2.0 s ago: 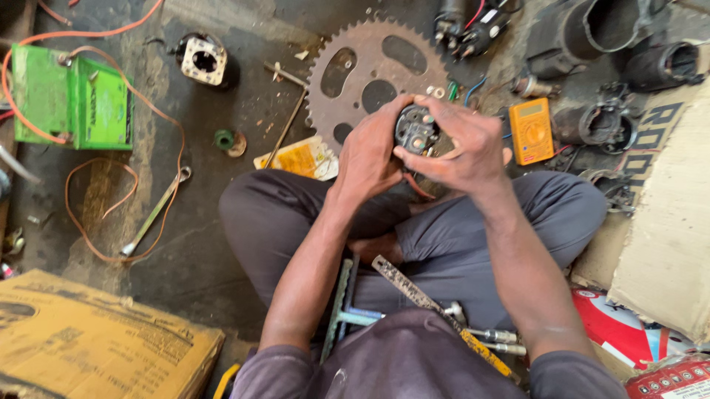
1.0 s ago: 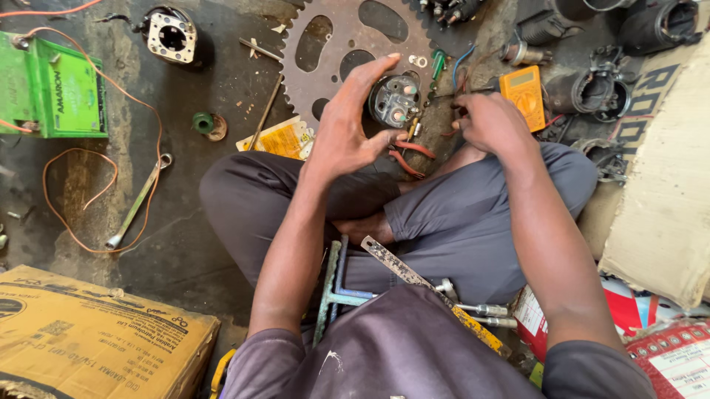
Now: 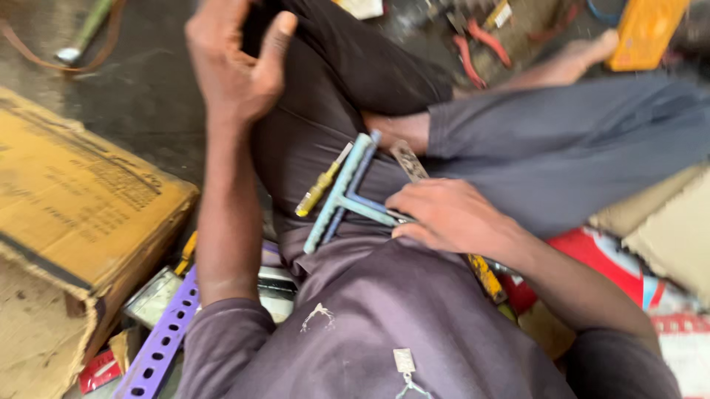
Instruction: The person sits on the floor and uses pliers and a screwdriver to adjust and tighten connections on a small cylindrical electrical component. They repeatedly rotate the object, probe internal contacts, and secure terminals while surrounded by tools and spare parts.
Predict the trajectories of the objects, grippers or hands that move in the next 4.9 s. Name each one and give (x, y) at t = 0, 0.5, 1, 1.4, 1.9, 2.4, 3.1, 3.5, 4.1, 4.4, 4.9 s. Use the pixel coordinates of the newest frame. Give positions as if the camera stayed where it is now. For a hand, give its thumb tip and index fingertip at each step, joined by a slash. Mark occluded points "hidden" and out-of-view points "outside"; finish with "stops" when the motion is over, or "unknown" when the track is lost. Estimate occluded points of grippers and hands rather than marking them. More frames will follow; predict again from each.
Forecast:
bunch of T-handle wrenches and hacksaw blade: (399, 216) (408, 236) (406, 232) (403, 227) (512, 158) (552, 65) outside outside stops
thin yellow tester screwdriver: (322, 183) (322, 183) (322, 183) (311, 206) (298, 192) (318, 167) (311, 174) (306, 159) (270, 206) (236, 249) (358, 37)
left hand: (293, 12)/outside (320, 98)/(317, 67) (369, 141)/(374, 109) (356, 161)/(374, 132) (313, 161)/(314, 130) (325, 183)/(323, 141) (325, 148)/(326, 117) (315, 165)/(323, 136) (328, 182)/(329, 157) (314, 179)/(307, 155) outside
right hand: (400, 237)/(393, 208) (415, 263)/(398, 237) (405, 245)/(388, 213) (414, 242)/(402, 216) (524, 200)/(521, 167) unknown

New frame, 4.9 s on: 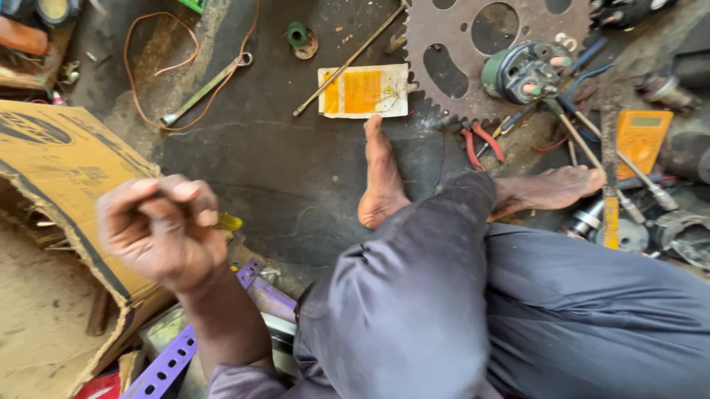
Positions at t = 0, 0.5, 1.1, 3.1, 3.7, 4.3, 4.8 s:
black cylindrical starter solenoid: (527, 72) (527, 72) (527, 72) (527, 72) (361, 134) (370, 139) (371, 140)
thin yellow tester screwdriver: (220, 221) (105, 283) (337, 200) (371, 179) stops
cream-handled screwdriver: hidden hidden hidden outside (443, 170) (424, 163) (420, 159)
left hand: (143, 200)/(143, 195) outside/(49, 297) (400, 192)/(405, 182) (375, 196)/(375, 188) (354, 148)/(352, 86) (348, 150)/(346, 92) (349, 146)/(343, 92)
right hand: (457, 250)/(450, 241) (458, 251)/(451, 242) (520, 76)/(524, 54) outside (446, 172)/(433, 167) (422, 167)/(412, 162) (405, 155)/(401, 144)

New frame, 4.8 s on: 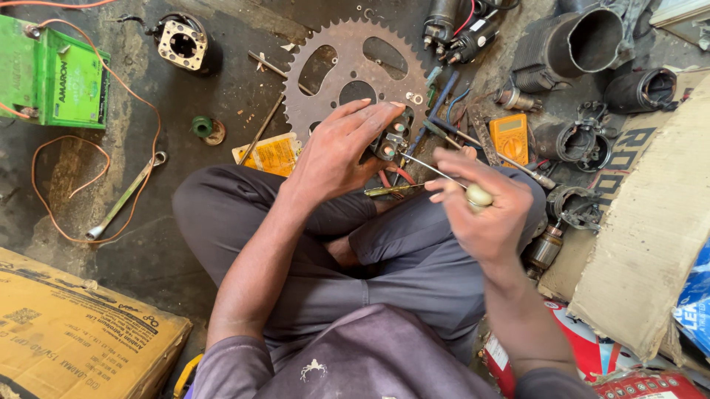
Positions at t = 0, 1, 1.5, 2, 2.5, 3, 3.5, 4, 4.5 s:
cream-handled screwdriver: (466, 188) (457, 181) (456, 189) (442, 177) (465, 187) (468, 183) (453, 177) (471, 171) (472, 178)
left hand: (387, 159)/(397, 106) (390, 160)/(400, 108) (390, 157)/(401, 105) (387, 158)/(402, 108) (386, 161)/(401, 110) (384, 158)/(403, 108) (388, 159)/(412, 109) stops

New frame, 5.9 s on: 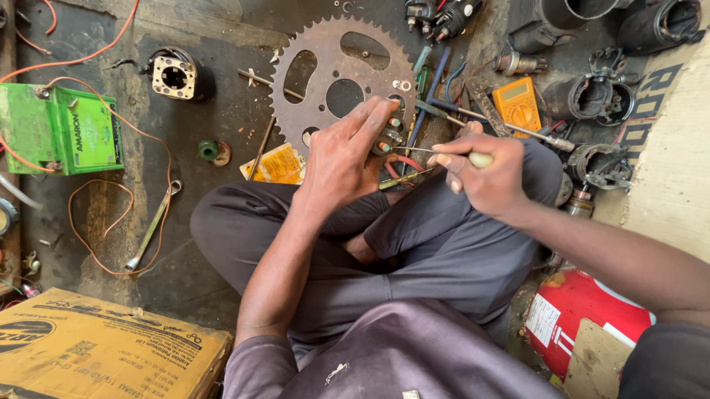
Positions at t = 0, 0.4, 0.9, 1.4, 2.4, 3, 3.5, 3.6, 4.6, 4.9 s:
cream-handled screwdriver: (466, 156) (447, 156) (477, 166) (434, 283) (370, 213) stops
left hand: (385, 157)/(392, 102) (383, 154)/(395, 101) (385, 150)/(390, 98) (381, 153)/(387, 89) (369, 148)/(351, 81) (369, 150)/(356, 85) (369, 152)/(349, 83) (367, 152)/(347, 88) (366, 151)/(354, 91) (366, 155)/(365, 91)
right hand: (448, 157)/(441, 144) (440, 162)/(434, 156) (466, 162)/(464, 151) (425, 300)/(422, 275) (377, 160)/(386, 98) (379, 160)/(387, 100) (370, 155)/(381, 99) stops

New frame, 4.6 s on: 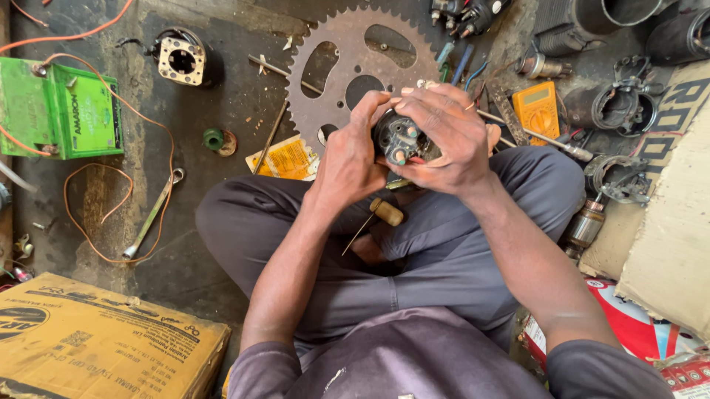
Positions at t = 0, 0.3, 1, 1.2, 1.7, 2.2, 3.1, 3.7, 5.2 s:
red-handled pliers: (413, 166) (413, 166) (413, 166) (401, 171) (422, 160) (564, 79) (461, 169) (455, 166) (447, 119)
left hand: (384, 153)/(378, 92) (383, 157)/(389, 93) (385, 152)/(399, 95) (389, 154)/(397, 96) (393, 154)/(398, 97) (418, 170)/(405, 97) (415, 165)/(414, 97) (409, 163)/(410, 97) (382, 150)/(386, 72)
right hand: (385, 156)/(401, 105) (390, 159)/(402, 104) (443, 149)/(444, 142) (400, 160)/(400, 148) (434, 156)/(454, 163) (565, 109)/(566, 122) (478, 193)/(467, 183) (468, 167)/(464, 172) (389, 164)/(418, 110)

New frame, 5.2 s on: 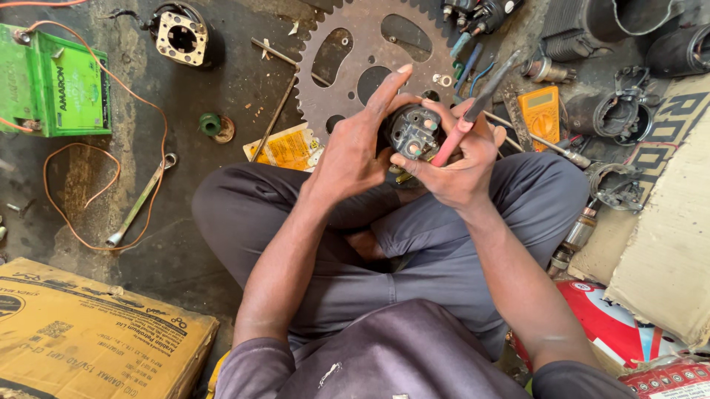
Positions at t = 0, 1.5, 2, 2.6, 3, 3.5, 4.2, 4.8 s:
red-handled pliers: (468, 117) (456, 106) (451, 102) (485, 117) (469, 200) (458, 189) (477, 185) (451, 179)
left hand: (386, 146)/(401, 65) (402, 153)/(406, 88) (399, 152)/(412, 99) (399, 152)/(418, 91) (410, 160)/(435, 104) (404, 152)/(429, 101) (411, 155)/(425, 98) (409, 155)/(423, 98)
right hand: (393, 161)/(427, 107) (397, 155)/(423, 104) (403, 158)/(428, 124) (448, 161)/(454, 125) (474, 209)/(467, 199) (459, 199)/(453, 191) (468, 194)/(458, 186) (462, 192)/(451, 184)

